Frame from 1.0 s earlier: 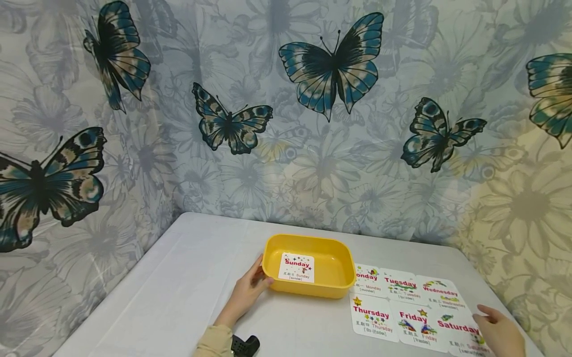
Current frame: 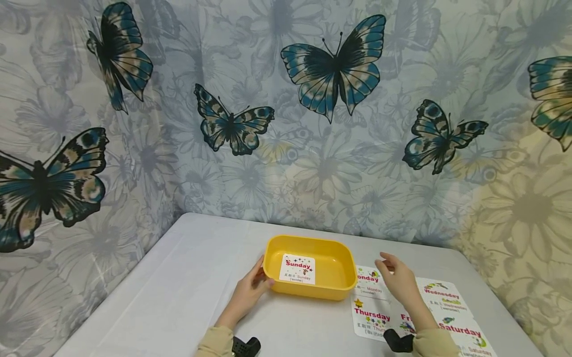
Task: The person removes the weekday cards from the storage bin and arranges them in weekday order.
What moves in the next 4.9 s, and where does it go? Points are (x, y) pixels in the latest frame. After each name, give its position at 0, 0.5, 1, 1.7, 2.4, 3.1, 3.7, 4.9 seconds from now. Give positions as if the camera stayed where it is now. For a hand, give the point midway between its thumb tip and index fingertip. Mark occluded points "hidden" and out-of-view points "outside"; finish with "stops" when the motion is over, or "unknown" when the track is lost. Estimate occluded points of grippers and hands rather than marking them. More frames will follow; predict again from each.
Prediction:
white Sunday flashcard: (298, 270) (298, 270) (298, 270) (298, 270) (298, 269) (299, 270) (302, 266) (327, 258)
right hand: (388, 258) (337, 256) (319, 254) (315, 264) (316, 270) (316, 271) (322, 261) (351, 250)

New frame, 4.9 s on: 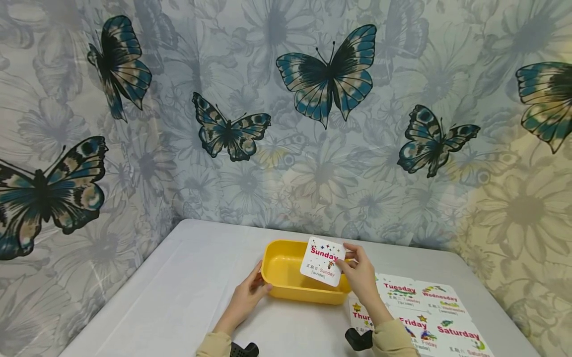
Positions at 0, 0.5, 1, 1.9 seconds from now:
white Sunday flashcard: (324, 261) (338, 293) (360, 327) outside
right hand: (348, 254) (364, 281) (386, 313) (402, 356)

